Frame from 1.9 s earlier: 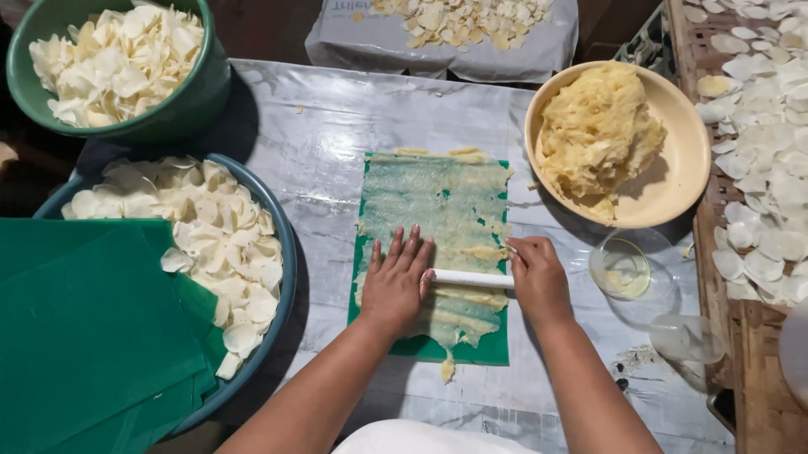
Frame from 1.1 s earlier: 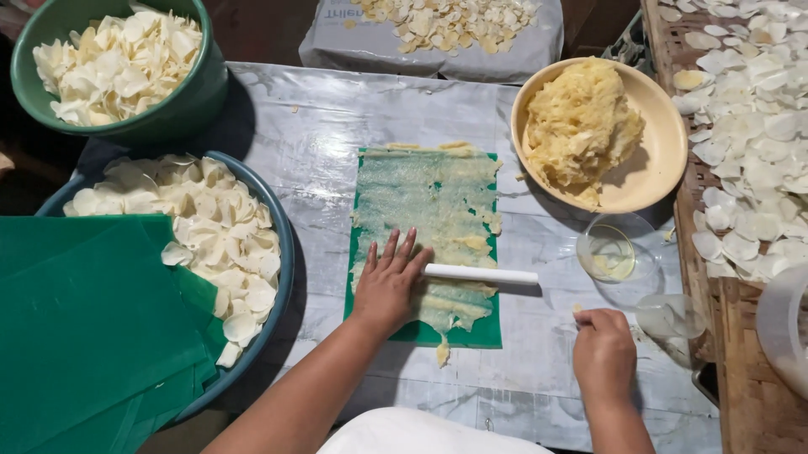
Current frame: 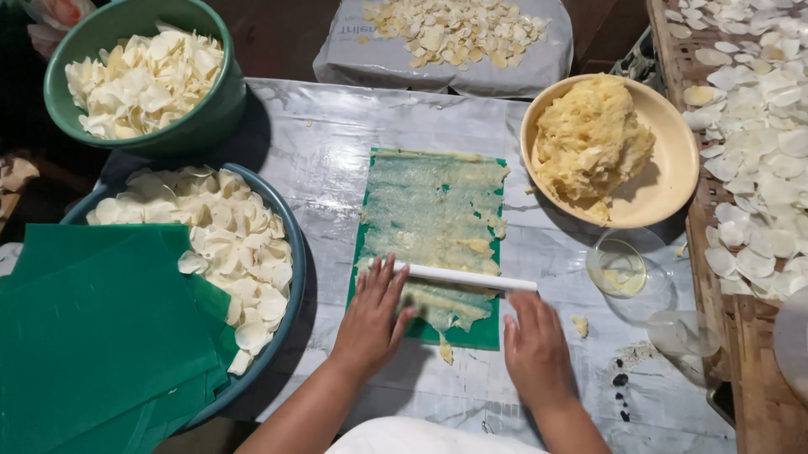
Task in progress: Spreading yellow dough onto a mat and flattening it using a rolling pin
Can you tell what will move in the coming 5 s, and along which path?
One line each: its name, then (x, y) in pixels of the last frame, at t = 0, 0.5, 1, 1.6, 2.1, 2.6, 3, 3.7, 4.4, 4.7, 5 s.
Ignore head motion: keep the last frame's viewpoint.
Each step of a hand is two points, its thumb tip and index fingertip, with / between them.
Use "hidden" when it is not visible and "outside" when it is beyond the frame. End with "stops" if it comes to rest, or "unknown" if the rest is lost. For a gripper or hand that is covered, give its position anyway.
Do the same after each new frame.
white rolling pin: (454, 276) (458, 248) (466, 262) (457, 256) (453, 266) (452, 278) (452, 286) (452, 287) (454, 298) (455, 316) (459, 280)
left hand: (413, 309)/(407, 267) (440, 246)/(447, 227) (437, 257)/(441, 226) (430, 208)/(421, 177) (425, 227)/(418, 194) (423, 224)/(412, 192) (422, 250)/(414, 216) (417, 255)/(405, 220) (426, 271)/(418, 234) (422, 296)/(418, 258) (430, 250)/(420, 219)
right hand: (511, 318)/(512, 297) (501, 270)/(506, 240) (488, 289)/(510, 258) (497, 227)/(506, 211) (478, 241)/(503, 219) (492, 244)/(514, 223) (485, 271)/(511, 246) (489, 270)/(509, 246) (487, 283)/(506, 251) (509, 339)/(490, 316) (475, 294)/(495, 261)

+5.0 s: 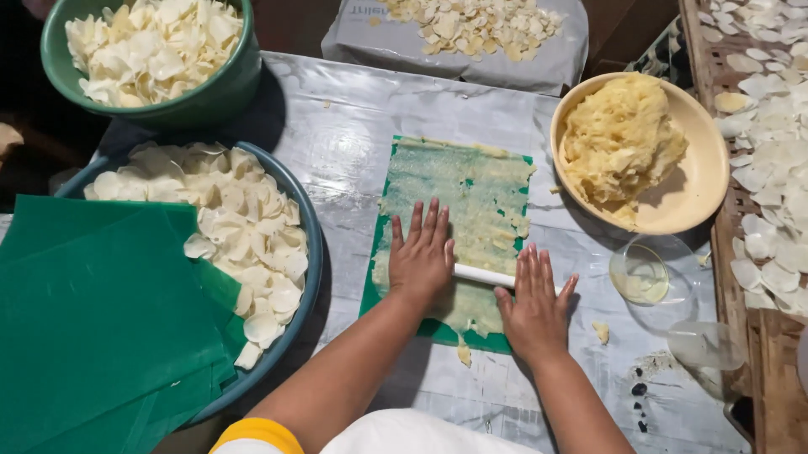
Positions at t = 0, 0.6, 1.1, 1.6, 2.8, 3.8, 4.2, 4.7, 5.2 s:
white rolling pin: (481, 275) (480, 276) (469, 291) (466, 298) (464, 307) (460, 253) (533, 256) (514, 261) (451, 247)
green mat with flattened dough: (451, 240) (451, 240) (451, 240) (451, 240) (451, 240) (451, 240) (473, 212) (460, 259) (460, 253)
left hand: (455, 242)/(446, 209) (443, 255)/(442, 217) (436, 259)/(432, 221) (434, 257)/(431, 221) (427, 267)/(418, 229) (407, 252)/(403, 219) (386, 253)/(381, 248) (374, 330)/(354, 319) (430, 217)/(420, 186)
right hand: (498, 289)/(520, 257) (486, 292)/(509, 257) (496, 276)/(509, 245) (499, 282)/(512, 251) (504, 295)/(524, 265) (523, 288)/(511, 253) (522, 307)/(524, 306) (542, 320)/(545, 295) (471, 235)/(488, 209)

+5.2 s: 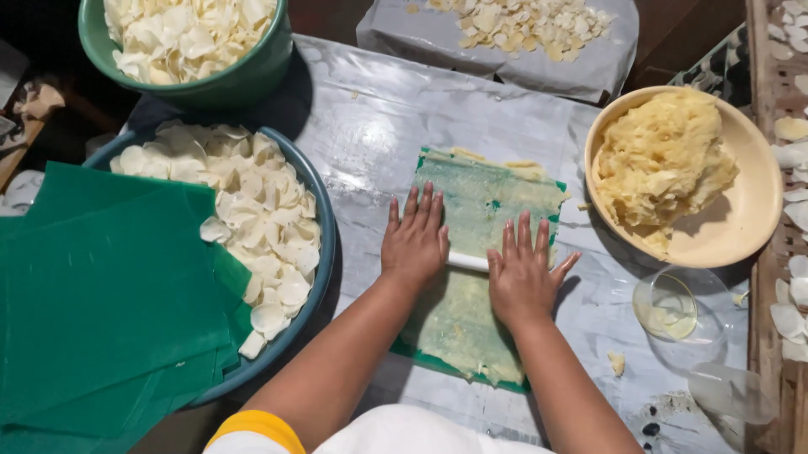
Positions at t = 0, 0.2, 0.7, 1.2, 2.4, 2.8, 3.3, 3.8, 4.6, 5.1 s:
white rolling pin: (467, 261) (468, 255) (469, 253) (472, 239) (472, 228) (464, 225) (459, 226) (476, 201) (459, 272) (454, 256)
left hand: (448, 228)/(440, 195) (456, 208)/(442, 177) (455, 215)/(441, 190) (456, 217)/(446, 185) (461, 169)/(436, 144) (470, 189)/(453, 159) (471, 188)/(447, 155) (478, 178)/(478, 147) (423, 253)/(411, 220) (426, 230)/(414, 198)
right hand: (489, 250)/(509, 224) (488, 229)/(514, 204) (490, 225)/(515, 203) (499, 233)/(523, 208) (493, 233)/(510, 206) (481, 238)/(506, 211) (477, 238)/(498, 205) (515, 220)/(510, 199) (461, 306)/(476, 266) (456, 269)/(478, 236)

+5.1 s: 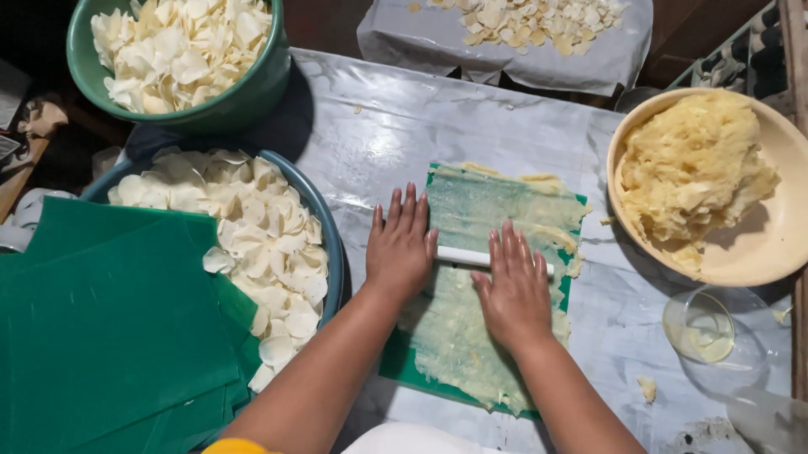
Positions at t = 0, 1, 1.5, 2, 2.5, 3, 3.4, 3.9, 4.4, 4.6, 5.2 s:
white rolling pin: (468, 257) (468, 325) (459, 351) (446, 375) (478, 337) (474, 332) (500, 365) (503, 344) (509, 350) (509, 346) (517, 353)
thin yellow dough scrap: hidden hidden hidden (490, 404) (495, 422) (544, 371) (547, 370) (551, 369) stops
left hand: (439, 231)/(425, 197) (442, 278)/(431, 236) (433, 309)/(423, 264) (382, 385)/(398, 364) (414, 367)/(422, 352) (421, 347)/(425, 329) (444, 355)/(454, 342) (495, 314)/(491, 275) (502, 326)/(502, 283) (517, 315)/(512, 272) (511, 331)/(513, 288)
right hand: (472, 272)/(493, 235) (499, 299)/(516, 267) (495, 330)/(512, 293) (571, 433)/(566, 422) (502, 434)/(500, 420) (556, 370)/(562, 365) (627, 392)/(613, 368) (556, 323)/(576, 293) (584, 395)/(575, 366) (568, 393)/(563, 365) (558, 386)/(588, 350)

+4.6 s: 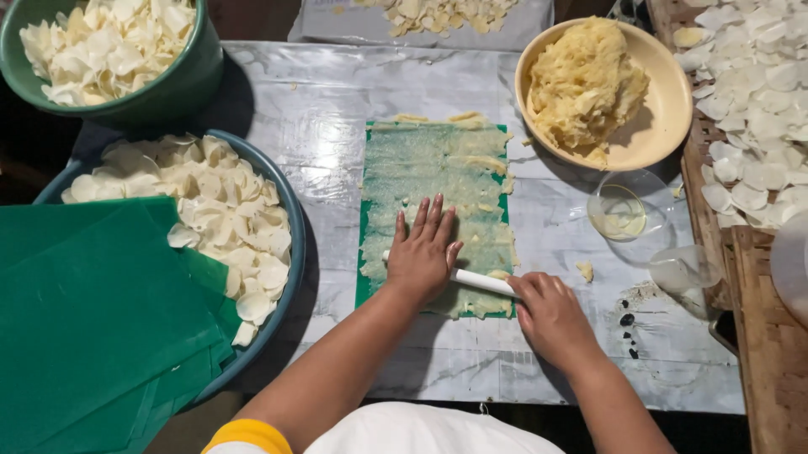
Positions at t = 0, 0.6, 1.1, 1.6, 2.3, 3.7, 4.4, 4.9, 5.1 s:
white rolling pin: (462, 276) (469, 280) (484, 283) (469, 254) (471, 213) (480, 171) (478, 187) (451, 180) (448, 163)
left hand: (462, 244)/(453, 210) (460, 259)/(457, 224) (454, 270)/(441, 236) (445, 263)/(424, 233) (452, 204)/(441, 177) (467, 173)/(468, 154) (464, 193)/(460, 160) (434, 184)/(426, 154) (436, 136)/(421, 112)
right hand: (518, 308)/(510, 284) (507, 298)/(527, 266) (510, 300)/(521, 266) (499, 283)/(518, 245) (494, 222)/(516, 192) (501, 189)/(511, 160) (502, 209)/(515, 176) (468, 205)/(480, 171) (459, 154)/(473, 127)

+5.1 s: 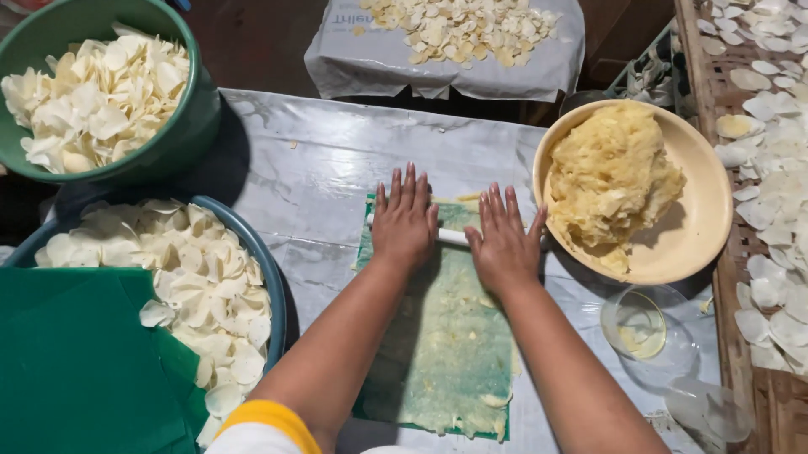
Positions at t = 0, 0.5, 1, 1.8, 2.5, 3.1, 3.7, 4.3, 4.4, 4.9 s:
white rolling pin: (451, 236) (438, 245) (429, 236) (424, 249) (421, 316) (320, 343) (330, 318) (338, 300) (337, 298) (347, 324)
small yellow dough lump: hidden hidden hidden hidden hidden (376, 311) (360, 319) stops
left hand: (439, 206)/(425, 176) (428, 233)/(410, 202) (414, 218)/(401, 191) (418, 225)/(404, 191) (410, 323)/(415, 310) (327, 394)/(314, 379) (332, 367)/(328, 352) (340, 343)/(336, 333) (343, 341)/(340, 331) (353, 362)/(352, 347)
right hand: (463, 229)/(481, 196) (461, 246)/(483, 210) (449, 246)/(465, 210) (436, 258)/(458, 223) (608, 254)/(624, 256) (385, 300)/(393, 293) (432, 312)/(425, 296) (517, 351)/(513, 353) (513, 352)/(514, 354) (531, 357)/(532, 356)

